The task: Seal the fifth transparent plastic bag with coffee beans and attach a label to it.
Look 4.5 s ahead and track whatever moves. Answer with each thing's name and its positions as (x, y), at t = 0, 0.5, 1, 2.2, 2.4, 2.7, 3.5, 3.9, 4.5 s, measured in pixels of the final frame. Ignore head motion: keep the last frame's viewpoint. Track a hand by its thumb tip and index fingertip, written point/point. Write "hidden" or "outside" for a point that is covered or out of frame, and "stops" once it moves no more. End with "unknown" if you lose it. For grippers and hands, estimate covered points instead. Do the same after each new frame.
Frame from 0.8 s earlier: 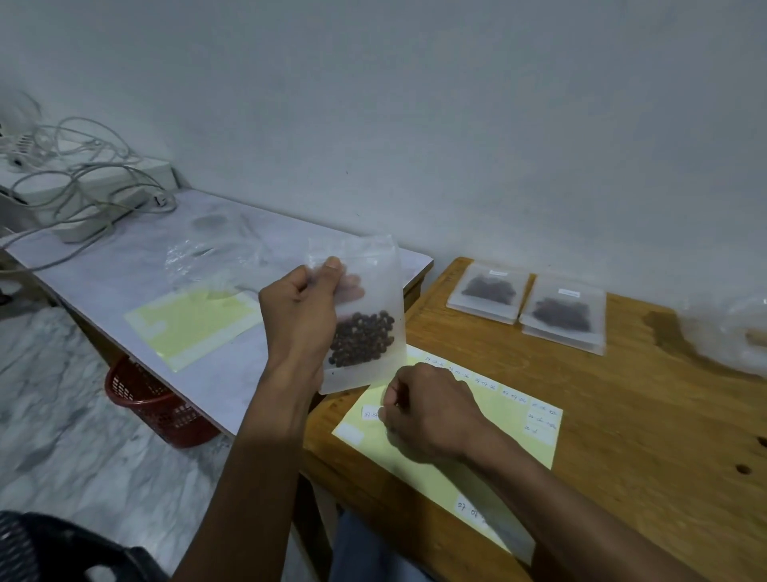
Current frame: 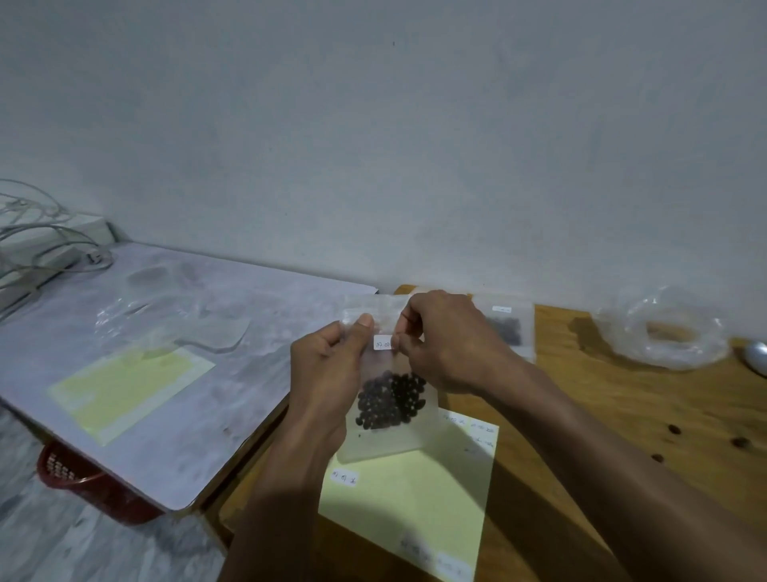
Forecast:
transparent pouch of coffee beans: (388, 378) (392, 381) (405, 370) (462, 320) (465, 320) (448, 316) stops
small white label: (383, 342) (391, 337) (415, 323) (470, 295) stops
left hand: (368, 318)/(386, 330) (387, 332)/(381, 325) (411, 319)/(397, 308) (469, 317)/(453, 309) (470, 305)/(454, 296) (545, 320)/(533, 303) (614, 388)/(600, 373) stops
right hand: (395, 331)/(402, 346) (392, 329)/(419, 321) (429, 339)/(434, 323) (469, 322)/(485, 317) (480, 315)/(490, 305) (552, 347)/(557, 331) (675, 420)/(672, 426) (724, 421)/(694, 424) outside/(741, 419)

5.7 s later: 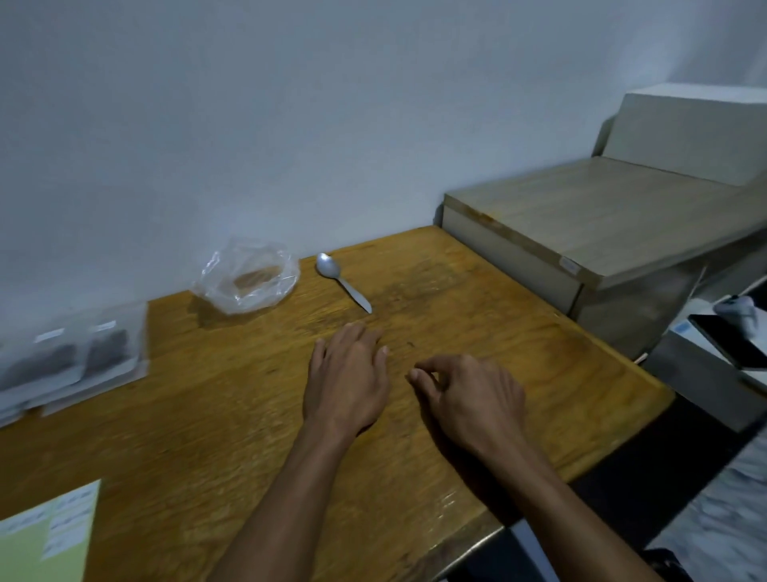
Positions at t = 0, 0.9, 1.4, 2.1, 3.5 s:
crumpled clear plastic bag: (247, 277) (247, 277) (247, 277) (247, 277) (429, 301)
left hand: (382, 343)/(377, 325) (686, 421)/(677, 394) outside (435, 370)/(420, 347) (383, 299)/(373, 294)
right hand: (410, 362)/(419, 353) outside/(737, 491) outside (501, 349)/(498, 340) (488, 300)/(503, 277)

